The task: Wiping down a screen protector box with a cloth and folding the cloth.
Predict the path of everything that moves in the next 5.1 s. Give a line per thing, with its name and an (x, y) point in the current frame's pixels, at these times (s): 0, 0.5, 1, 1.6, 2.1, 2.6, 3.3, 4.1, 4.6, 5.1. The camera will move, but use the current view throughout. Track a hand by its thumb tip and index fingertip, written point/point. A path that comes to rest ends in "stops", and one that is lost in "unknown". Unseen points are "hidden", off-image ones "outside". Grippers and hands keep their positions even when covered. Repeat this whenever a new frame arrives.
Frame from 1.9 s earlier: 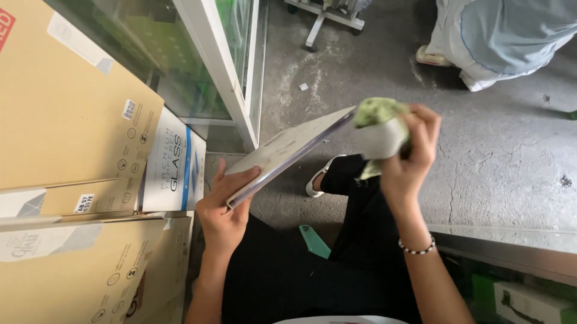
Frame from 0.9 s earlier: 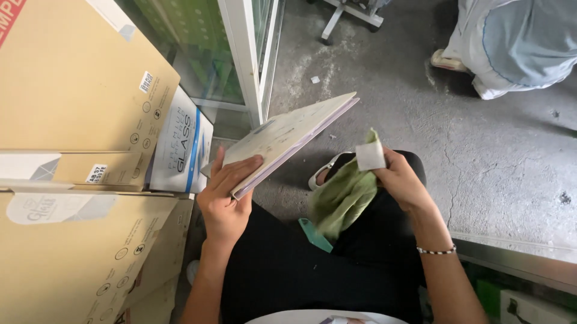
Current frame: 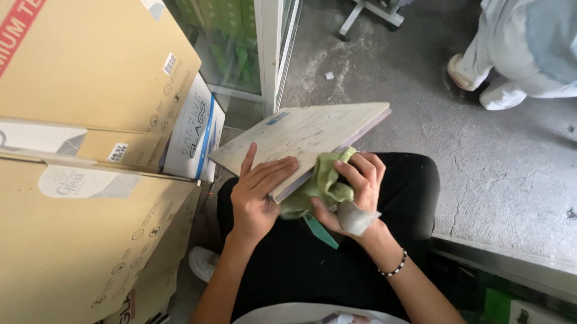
white and blue screen protector box: (302, 140) (312, 141) (304, 144) (336, 144) (313, 148) (319, 144) (316, 142) (371, 151) (347, 152) (332, 116)
green cloth with tag: (325, 184) (331, 180) (366, 152) (415, 130) (373, 143) (372, 149) (382, 141) (472, 93) (467, 82) (478, 96)
left hand: (285, 187)/(295, 166) (296, 179)/(303, 160) (287, 180)/(298, 166) (286, 168)/(284, 157) (263, 176)/(258, 166) (256, 173)/(250, 158) (245, 174)/(239, 163) (269, 183)/(234, 146) (284, 188)/(261, 146) (288, 175)/(291, 145)
right hand: (311, 196)/(336, 167) (310, 199)/(338, 173) (360, 156)/(379, 135) (441, 126)/(447, 103) (395, 126)/(392, 116) (398, 129)/(403, 119) (399, 125)/(399, 120) (474, 92)/(480, 81) (490, 74)/(491, 64) (531, 96)/(509, 86)

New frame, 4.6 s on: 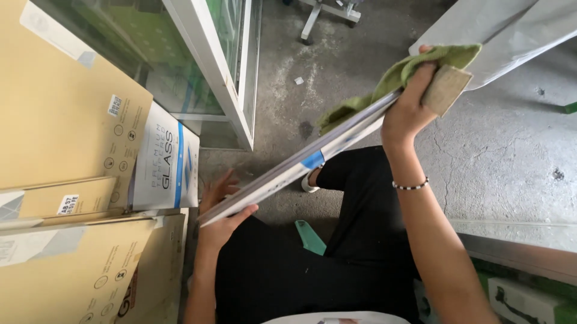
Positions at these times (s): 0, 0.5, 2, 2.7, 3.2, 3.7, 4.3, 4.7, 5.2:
white and blue screen protector box: (307, 162) (283, 131) (287, 156) (292, 152) (288, 145) (280, 155) (288, 165) (272, 151) (318, 141)
green cloth with tag: (406, 76) (424, 85) (298, 181) (303, 182) (297, 197) (303, 187) (352, 130) (373, 116) (314, 195)
left hand: (255, 207)/(225, 170) (251, 197)/(246, 167) (257, 199)/(263, 173) (262, 203)/(267, 171) (263, 213)/(266, 174) (261, 209)/(252, 185) (241, 218)/(238, 196) (219, 220)/(214, 203) (249, 221)/(232, 204)
right hand: (424, 66)/(423, 56) (471, 78)/(450, 71) (324, 169)/(316, 150) (317, 173)/(315, 159) (294, 199)/(294, 178) (326, 146)/(319, 136) (363, 104)/(357, 98) (418, 83)/(413, 81) (230, 222)/(195, 202)

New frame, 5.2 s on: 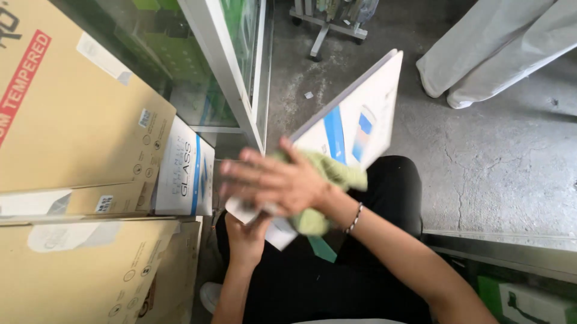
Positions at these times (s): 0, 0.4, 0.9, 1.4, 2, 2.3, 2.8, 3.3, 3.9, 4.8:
white and blue screen protector box: (334, 140) (274, 164) (323, 183) (324, 168) (317, 155) (290, 170) (299, 161) (337, 133) (323, 166) (296, 163)
green cloth with tag: (329, 184) (363, 144) (295, 128) (259, 196) (255, 207) (368, 141) (370, 134) (389, 109) (467, 114) (402, 146)
left hand: (266, 214)/(251, 197) (238, 207)/(222, 188) (219, 192)/(244, 178) (240, 207)/(252, 190) (236, 202)/(242, 191) (205, 219)/(218, 195) (219, 225)/(222, 204) (261, 268)/(251, 243) (307, 195)/(310, 174) (280, 192)/(287, 172)
right hand: (250, 207)/(220, 186) (386, 31)/(380, 28) (402, 77)/(380, 83) (255, 220)/(236, 187) (275, 227)/(265, 198) (362, 146)/(366, 131) (385, 108)/(381, 118) (389, 84)/(412, 110) (531, 142)/(515, 103) (425, 121)/(426, 120)

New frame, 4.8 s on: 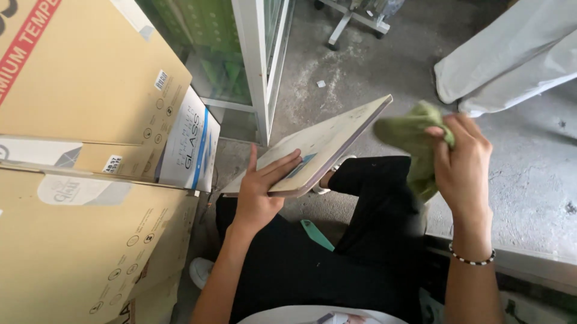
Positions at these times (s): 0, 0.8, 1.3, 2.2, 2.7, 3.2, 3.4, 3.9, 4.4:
white and blue screen protector box: (311, 151) (296, 149) (298, 148) (311, 147) (306, 165) (302, 166) (306, 162) (303, 166) (318, 162)
green cloth with tag: (419, 144) (331, 181) (331, 165) (312, 182) (370, 114) (375, 128) (388, 117) (383, 121) (383, 124)
left hand: (291, 178)/(301, 159) (291, 185)/(298, 161) (278, 190)/(291, 160) (288, 187)/(292, 163) (285, 196)/(289, 179) (286, 210)/(297, 178) (306, 205)/(307, 177) (313, 210)/(315, 183) (284, 193)/(287, 176)
right hand: (449, 121)/(446, 121) (336, 216)/(332, 186) (333, 190)/(330, 166) (320, 197)/(314, 176) (375, 112)/(376, 104) (383, 117)/(371, 111) (400, 108)/(378, 101) (390, 118)/(382, 117) (414, 107)/(412, 101)

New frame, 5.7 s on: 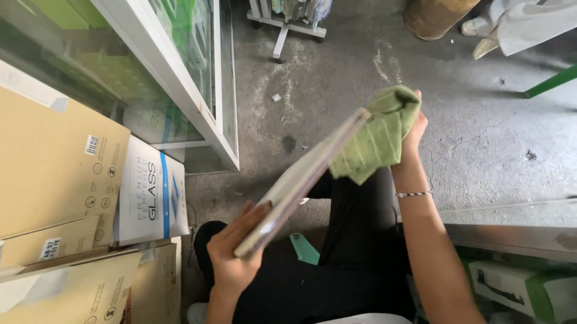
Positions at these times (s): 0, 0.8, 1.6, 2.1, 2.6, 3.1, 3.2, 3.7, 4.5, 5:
white and blue screen protector box: (302, 178) (280, 151) (272, 138) (228, 145) (245, 157) (292, 183) (290, 171) (300, 160) (271, 155) (283, 178)
green cloth with tag: (379, 133) (257, 180) (320, 131) (300, 179) (341, 154) (418, 81) (409, 85) (233, 198) (278, 101) (250, 71)
left hand: (270, 223)/(267, 208) (215, 212)/(235, 198) (222, 206)/(229, 194) (134, 258)/(156, 199) (138, 234)/(160, 182) (226, 226)/(252, 209) (233, 227)/(253, 203) (267, 227)/(258, 206) (257, 214)/(248, 185) (268, 226)/(249, 193)
right hand: (419, 92)/(394, 101) (237, 200)/(224, 166) (306, 126)/(323, 90) (306, 146)/(326, 124) (372, 109)/(359, 119) (458, 26)/(457, 20) (451, 45)/(452, 35) (243, 217)/(216, 201) (296, 92)/(303, 49) (270, 50)/(269, 22)

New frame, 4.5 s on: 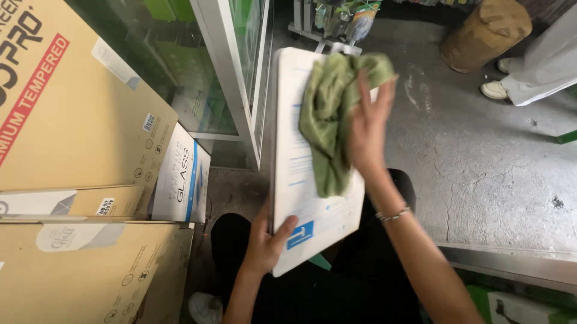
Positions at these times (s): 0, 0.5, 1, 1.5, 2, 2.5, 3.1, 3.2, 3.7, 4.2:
white and blue screen protector box: (316, 162) (324, 185) (315, 172) (310, 165) (290, 153) (284, 146) (303, 131) (312, 129) (316, 98) (323, 108)
green cloth with tag: (334, 112) (310, 82) (362, 99) (360, 94) (341, 89) (332, 131) (279, 235) (291, 235) (304, 188) (381, 159)
left hand: (295, 216)/(289, 187) (304, 229)/(289, 195) (295, 227)/(282, 192) (287, 222)/(274, 187) (270, 214)/(259, 183) (268, 214)/(260, 179) (252, 195)/(275, 170) (281, 187)/(287, 167) (294, 155)/(274, 132) (313, 153)/(285, 139)
right hand: (353, 107)/(365, 68) (333, 65)/(335, 40) (367, 92)/(375, 76) (351, 96)/(361, 87) (329, 102)/(334, 91) (338, 145)/(340, 129) (294, 249)/(285, 230) (305, 240)/(293, 230) (311, 214)/(311, 195) (374, 186)/(375, 174)

